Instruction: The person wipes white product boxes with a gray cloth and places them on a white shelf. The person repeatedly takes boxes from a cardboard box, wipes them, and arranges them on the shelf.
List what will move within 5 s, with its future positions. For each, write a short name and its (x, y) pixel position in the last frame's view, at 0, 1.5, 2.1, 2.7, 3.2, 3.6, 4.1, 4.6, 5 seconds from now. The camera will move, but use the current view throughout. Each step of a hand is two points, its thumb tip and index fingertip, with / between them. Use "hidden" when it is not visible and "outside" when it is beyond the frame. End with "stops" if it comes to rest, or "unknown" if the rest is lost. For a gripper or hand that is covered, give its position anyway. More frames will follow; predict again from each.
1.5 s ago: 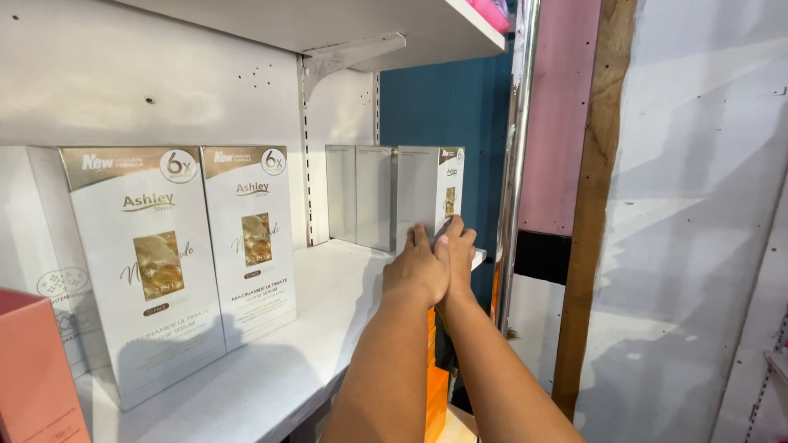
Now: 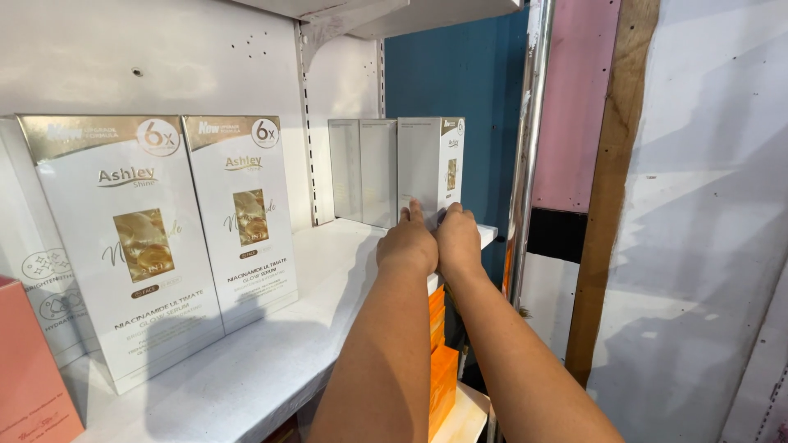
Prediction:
left hand: (416, 240)/(410, 198) (419, 223)/(392, 192) (417, 218)/(395, 196) (431, 228)/(398, 189) (457, 266)/(421, 204) (460, 368)/(413, 276) outside outside outside
right hand: (437, 230)/(451, 216) (401, 257)/(405, 198) (406, 242)/(411, 197) (443, 243)/(432, 211) (463, 283)/(457, 238) (476, 380)/(458, 303) outside outside outside

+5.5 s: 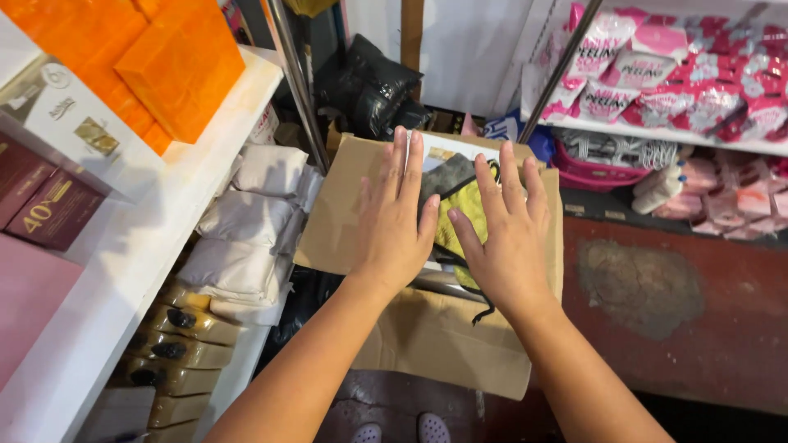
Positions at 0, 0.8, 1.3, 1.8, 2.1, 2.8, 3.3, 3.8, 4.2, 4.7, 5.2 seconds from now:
white and gold Ashley serum box: (443, 268) (443, 268) (454, 258) (452, 267) (445, 276) (435, 283) (439, 206) (389, 149) (371, 125) (400, 157) (417, 180)
gray and yellow cloth: (456, 203) (472, 203) (505, 207) (516, 217) (476, 240) (486, 239) (505, 216) (399, 213) (360, 167) (436, 123) (480, 125)
left hand: (435, 201)/(414, 137) (429, 261)/(412, 171) (428, 285)/(438, 208) (410, 270)/(435, 234) (414, 276)/(413, 255) (411, 242)/(419, 230) (443, 203)/(362, 157) (362, 170)/(399, 177) (339, 138)/(370, 157) (368, 135)/(402, 152) (384, 143)/(417, 173)
right hand: (453, 218)/(479, 164) (448, 236)/(471, 188) (510, 220)/(532, 189) (522, 221)/(545, 192) (467, 271)/(495, 198) (449, 294)/(512, 196) (476, 245)/(470, 198) (404, 265)/(420, 170) (355, 210)/(375, 128) (423, 135)/(474, 88) (457, 84)/(467, 63)

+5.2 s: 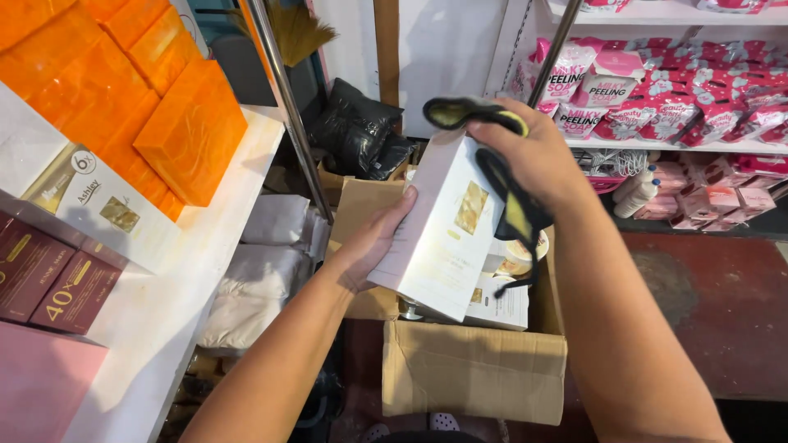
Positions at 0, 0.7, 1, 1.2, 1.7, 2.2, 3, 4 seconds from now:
white and gold Ashley serum box: (443, 221) (458, 209) (459, 230) (441, 234) (427, 224) (422, 220) (437, 201) (399, 211)
gray and yellow cloth: (502, 166) (534, 195) (534, 208) (496, 220) (484, 165) (488, 201) (485, 112) (415, 154)
left hand: (411, 190)/(440, 213) (423, 185)/(436, 201) (424, 190)/(437, 185) (422, 186)/(429, 188) (376, 190)/(406, 206) (382, 187)/(375, 192) (396, 161)/(427, 167) (376, 168)/(381, 156)
right hand: (478, 129)/(482, 109) (503, 213)/(473, 204) (481, 235)/(484, 209) (451, 255)/(502, 208) (468, 158)/(470, 141) (454, 231)/(435, 227) (471, 151)/(473, 119) (408, 224)/(395, 146)

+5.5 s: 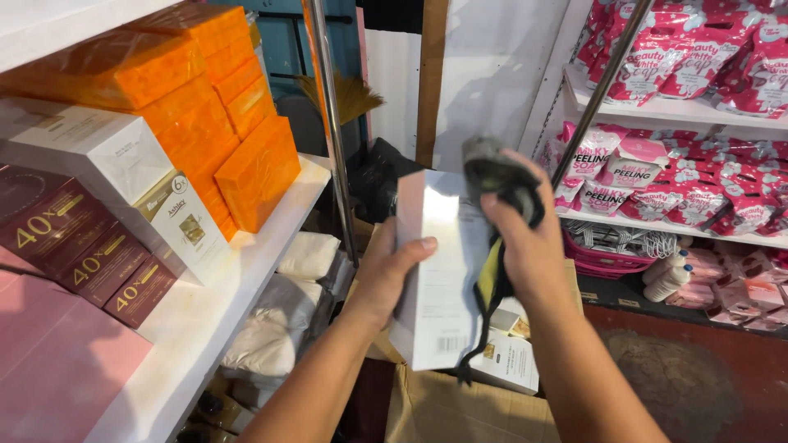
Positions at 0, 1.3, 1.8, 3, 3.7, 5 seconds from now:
white and gold Ashley serum box: (440, 268) (387, 227) (406, 234) (431, 269) (392, 254) outside
gray and yellow cloth: (502, 203) (453, 282) (486, 216) (522, 261) (522, 261) hidden
left hand: (428, 242)/(430, 224) (338, 200)/(367, 191) (390, 214)/(383, 204) (392, 266)/(416, 220) (348, 231)/(388, 212) outside
right hand: (486, 202)/(503, 161) (468, 260)/(453, 255) (491, 229)/(498, 214) (483, 275)/(445, 236) (420, 295)/(435, 247) outside

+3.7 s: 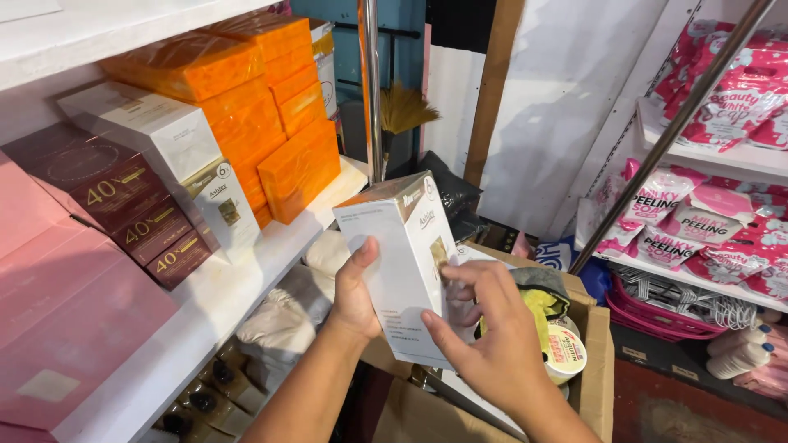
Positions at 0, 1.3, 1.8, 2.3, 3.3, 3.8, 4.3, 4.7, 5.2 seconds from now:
white and gold Ashley serum box: (406, 271) outside outside outside outside outside outside outside outside
left hand: (367, 242)/(412, 228) (231, 12)/outside outside outside outside outside (186, 10)/outside outside (185, 16)/outside
right hand: (426, 317)/(448, 271) outside outside outside (150, 10)/outside (156, 22)/outside (157, 22)/outside (154, 15)/outside (157, 21)/outside

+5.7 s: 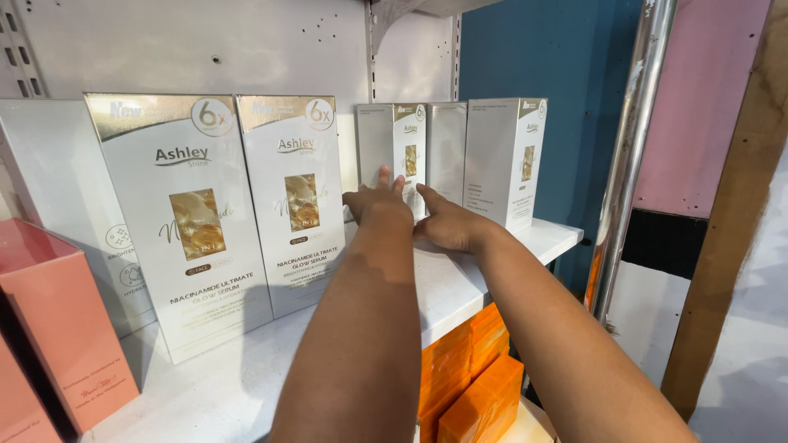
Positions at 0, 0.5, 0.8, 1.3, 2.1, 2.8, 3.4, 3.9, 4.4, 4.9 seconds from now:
white and gold Ashley serum box: (392, 160) (393, 159) (394, 163) (388, 167) (389, 168) (388, 167) (387, 184) (387, 184) (387, 184) hidden
left hand: (407, 230)/(397, 176) (399, 237)/(384, 167) (404, 239)/(402, 171) (404, 247)/(397, 194) (409, 234)/(380, 185) (393, 244)/(378, 183) (419, 235)/(382, 176) (556, 228)/(529, 175) outside outside
right hand: (410, 239)/(420, 185) (410, 241)/(424, 179) (408, 240)/(414, 173) (403, 229)/(428, 178) (414, 221)/(424, 179) (405, 249)/(400, 195) (423, 244)/(416, 190) (566, 276)/(575, 198) outside unknown

